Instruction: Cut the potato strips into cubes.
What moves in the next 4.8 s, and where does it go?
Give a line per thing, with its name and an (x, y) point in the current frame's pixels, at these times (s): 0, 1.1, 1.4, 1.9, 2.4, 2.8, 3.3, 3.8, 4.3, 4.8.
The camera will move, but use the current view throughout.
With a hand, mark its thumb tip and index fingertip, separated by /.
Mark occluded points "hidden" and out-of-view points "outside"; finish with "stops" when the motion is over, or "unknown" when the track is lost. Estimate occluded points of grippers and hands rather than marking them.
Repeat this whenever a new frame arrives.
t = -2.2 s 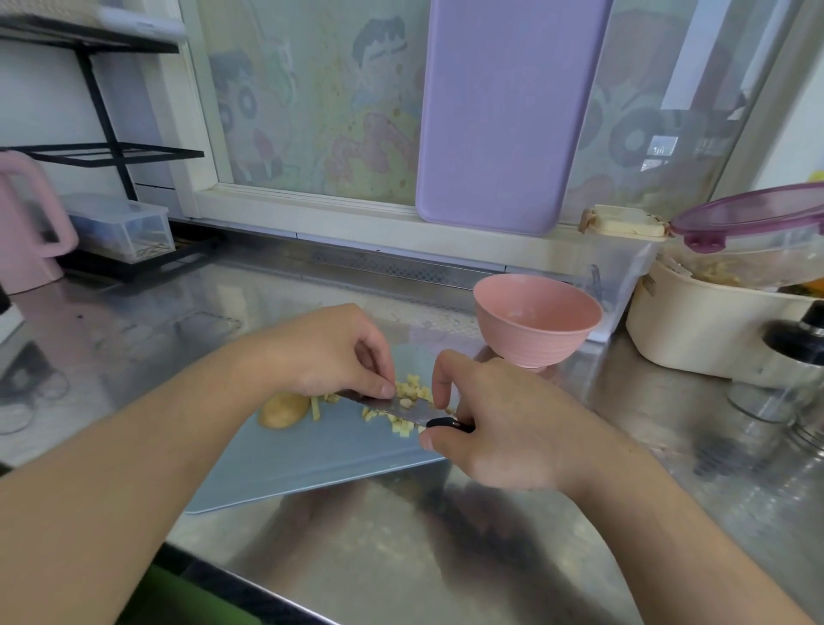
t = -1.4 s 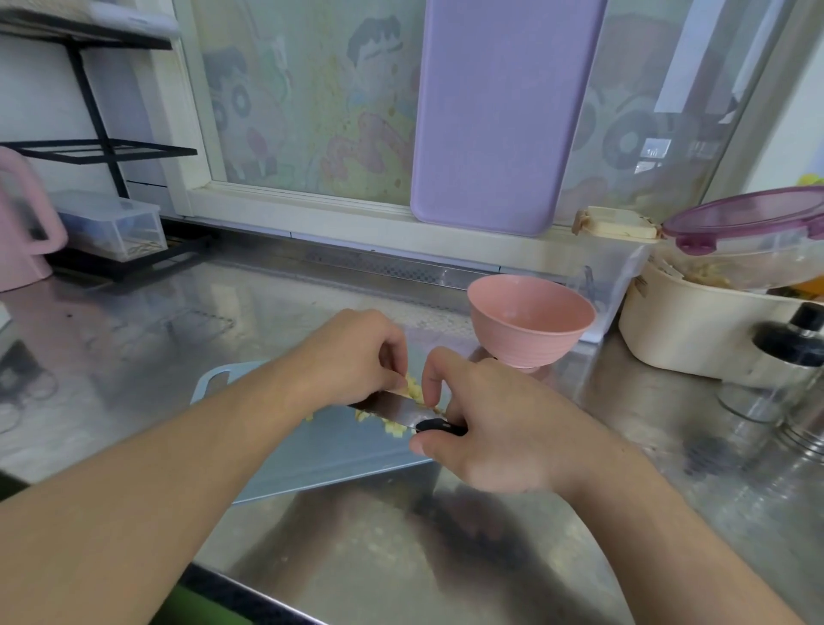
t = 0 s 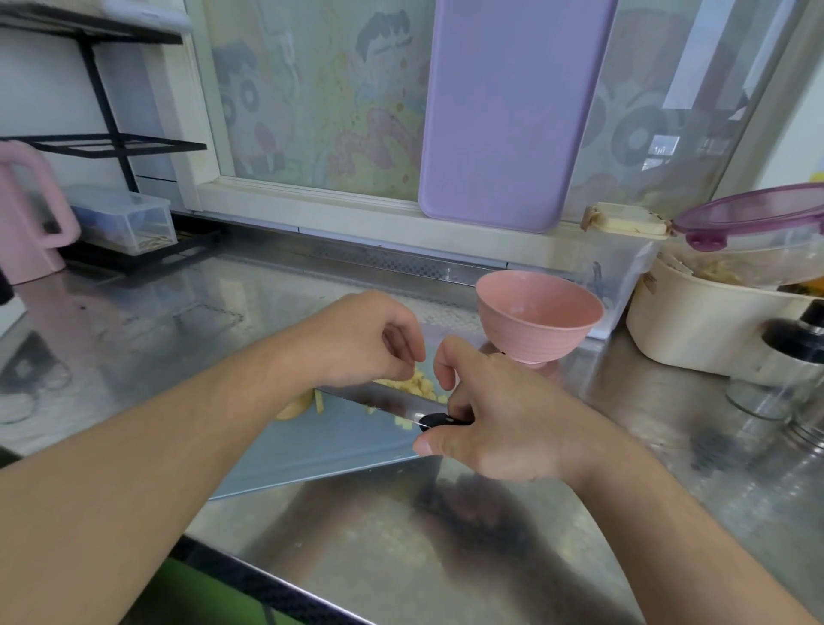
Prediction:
black-handled cleaver: (409, 408) (399, 404) (400, 406) (442, 379) (430, 386) (427, 379) (427, 380) (425, 380) (429, 377) (423, 381)
bunch of potato strips: (318, 401) (318, 401) (318, 401) (318, 401) (318, 401) (309, 374) (321, 371) (324, 371) (342, 379) (357, 385)
left hand: (408, 372)/(421, 363) (324, 376)/(334, 362) (329, 382)/(342, 370) (343, 390)/(355, 381) (287, 374)/(301, 342) (325, 393)/(307, 351) (307, 377)/(308, 375) (320, 373)/(300, 392) (350, 348)/(320, 354) (359, 399)/(369, 379)
right hand: (417, 441)/(448, 396) (413, 391)/(417, 412) (409, 391)/(422, 415) (456, 360)/(468, 380) (437, 374)/(452, 393) (441, 369)/(453, 387) (440, 370)/(454, 387) (437, 369)/(452, 385) (440, 366)/(452, 382) (433, 367)/(448, 385)

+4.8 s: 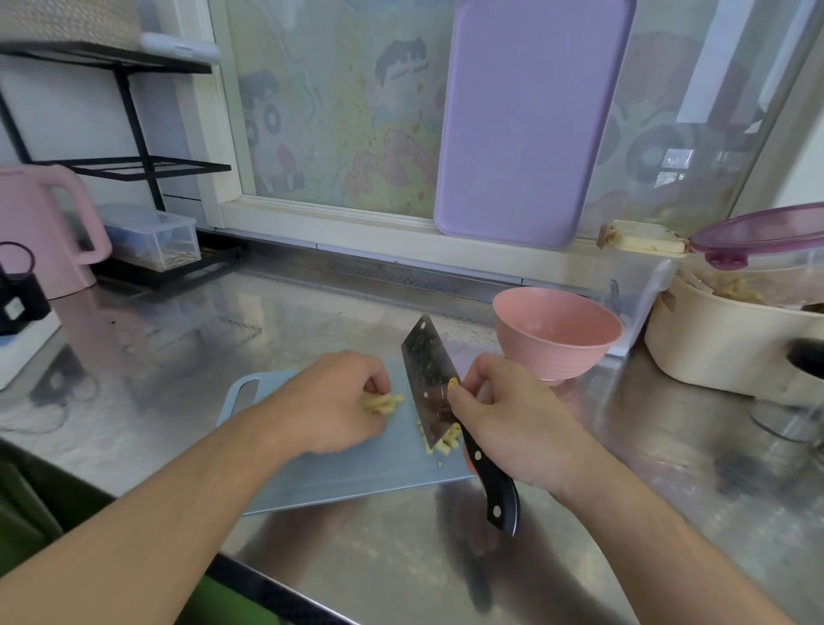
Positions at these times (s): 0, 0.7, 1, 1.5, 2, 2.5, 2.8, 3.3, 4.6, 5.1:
black-handled cleaver: (443, 399) (432, 410) (431, 409) (429, 412) (422, 414) stops
bunch of potato strips: (380, 403) (375, 421) (371, 421) (372, 417) (364, 422) (368, 422) (368, 423) (364, 424) (375, 421) (380, 420)
unpeeled potato chunk: hidden hidden hidden hidden hidden hidden hidden (300, 397) (279, 394) (279, 394)
left hand: (378, 415)/(388, 395) (351, 409)/(375, 371) (339, 385)/(373, 370) (390, 447)/(389, 402) (364, 455)/(375, 393) (379, 439)/(373, 405) (377, 440)/(372, 388) (302, 405)/(315, 381) (383, 450)/(377, 452) (378, 434)/(374, 441)
right hand: (453, 385)/(467, 404) (442, 397)/(459, 413) (444, 398)/(457, 414) (441, 398)/(456, 415) (434, 403)/(450, 419) (430, 401)/(448, 419) (428, 403)/(445, 417) (428, 402)/(447, 419) (423, 398)/(433, 420) (427, 398)/(434, 420)

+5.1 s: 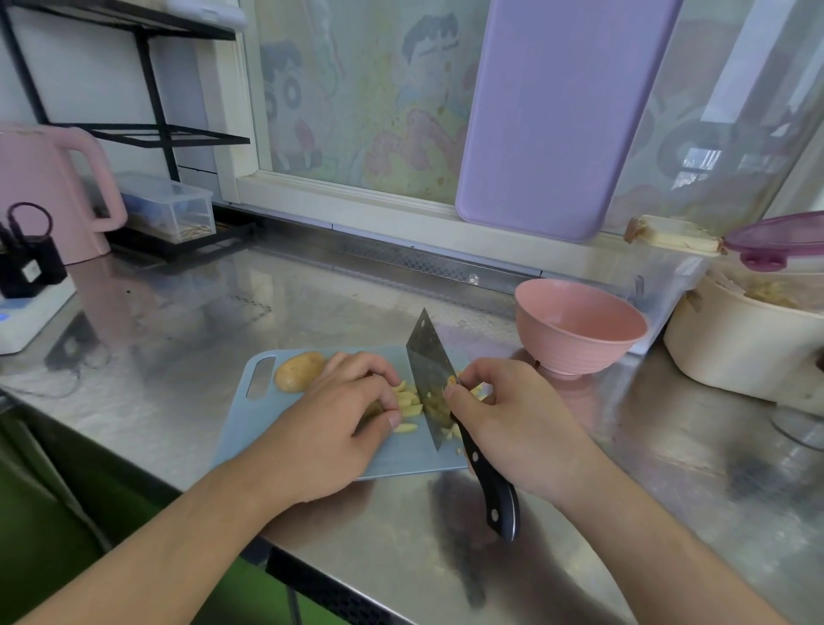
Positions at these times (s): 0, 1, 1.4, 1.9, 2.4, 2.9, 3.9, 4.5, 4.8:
black-handled cleaver: (440, 397) (440, 398) (434, 397) (428, 395) (440, 387) (427, 394) (423, 388) (410, 390) (425, 386)
bunch of potato strips: (402, 403) (393, 401) (388, 403) (384, 402) (386, 402) (381, 403) (376, 403) stops
left hand: (398, 417)/(394, 423) (404, 414)/(397, 383) (401, 410)/(396, 389) (403, 401)/(403, 358) (405, 405)/(407, 372) (393, 403)/(399, 388) (392, 397)/(393, 388) (392, 400)/(395, 391) (392, 398)/(392, 395)
right hand: (451, 383)/(457, 406) (449, 384)/(455, 407) (445, 384)/(449, 409) (441, 385)/(447, 411) (454, 377)/(463, 409) (433, 384)/(460, 425) (438, 381)/(482, 404) (418, 380)/(452, 407) (435, 370)/(484, 403)

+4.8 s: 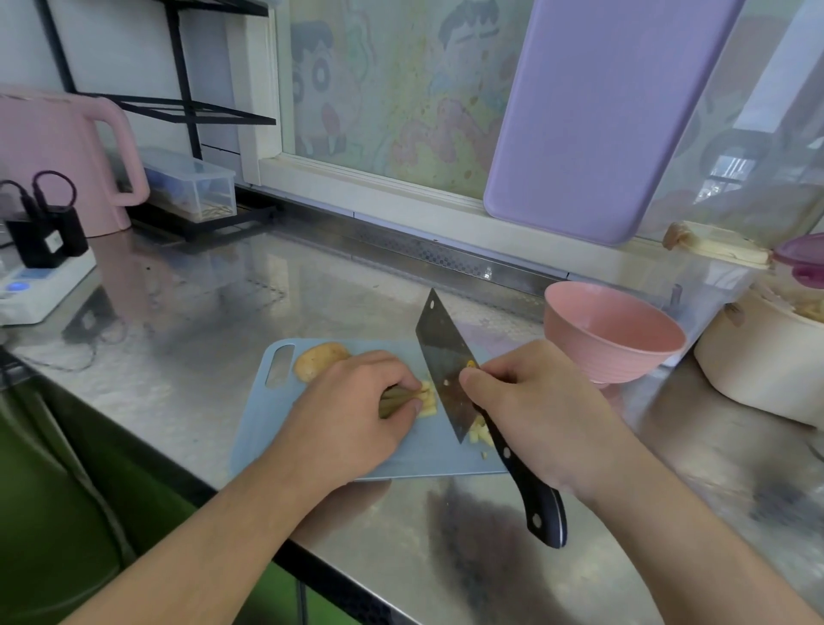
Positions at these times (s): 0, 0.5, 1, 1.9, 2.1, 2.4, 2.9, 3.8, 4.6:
black-handled cleaver: (457, 387) (448, 402) (455, 380) (442, 403) (435, 395) (453, 381) (442, 401) (442, 390) (427, 397)
right hand: (468, 371)/(521, 410) (459, 391)/(505, 427) (465, 366)/(507, 414) (456, 389)/(501, 426) (444, 383)/(486, 427) (463, 363)/(507, 414) (455, 386)/(507, 424) (453, 371)/(506, 417) (434, 382)/(485, 424)

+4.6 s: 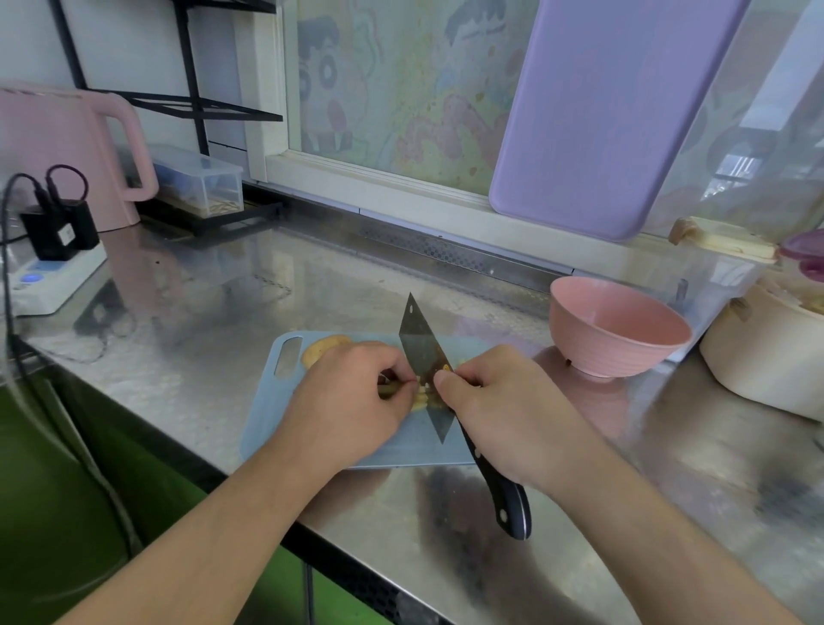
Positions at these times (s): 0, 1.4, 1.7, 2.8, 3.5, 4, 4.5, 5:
left hand: (412, 383)/(412, 385) (399, 382)/(406, 385) (402, 383)/(407, 386) (399, 384)/(407, 381) (398, 393)/(404, 394) (402, 391)/(401, 393) (414, 407)/(401, 394) (409, 402)/(403, 391)

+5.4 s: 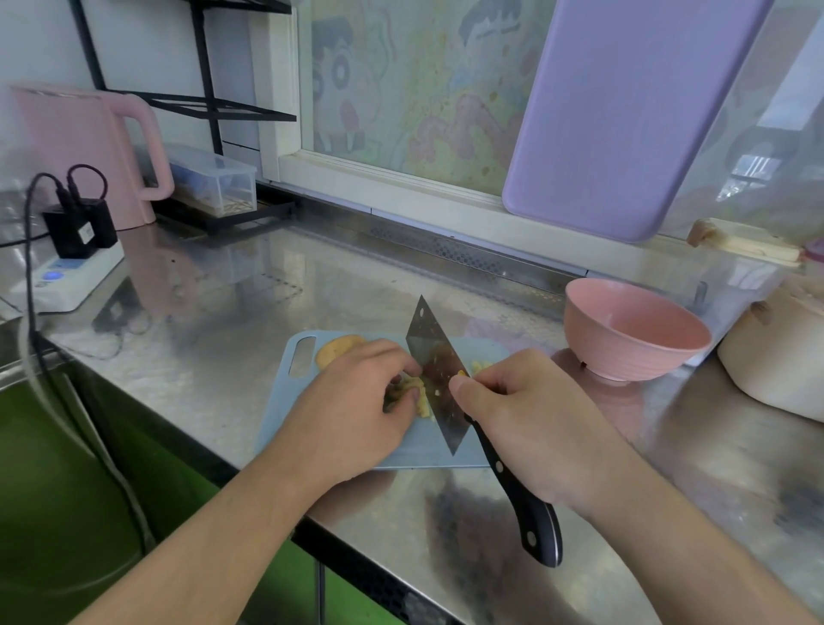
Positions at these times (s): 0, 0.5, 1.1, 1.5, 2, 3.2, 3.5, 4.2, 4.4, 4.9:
black-handled cleaver: (447, 394) (449, 389) (436, 397) (430, 397) (440, 402) (433, 404) (431, 403) (443, 404) stops
left hand: (416, 387)/(422, 380) (408, 390)/(416, 392) (407, 390)/(411, 397) (409, 391)/(413, 397) (412, 409)/(410, 394) (408, 397)/(403, 400) (411, 402)/(404, 399) (420, 402)/(416, 393) (413, 397)/(416, 390) (409, 395)/(413, 392)
right hand: (456, 377)/(514, 417) (459, 371)/(519, 414) (448, 385)/(494, 423) (441, 383)/(482, 417) (450, 387)/(504, 423) (445, 386)/(495, 423) (441, 387)/(489, 428) (456, 386)/(512, 427) stops

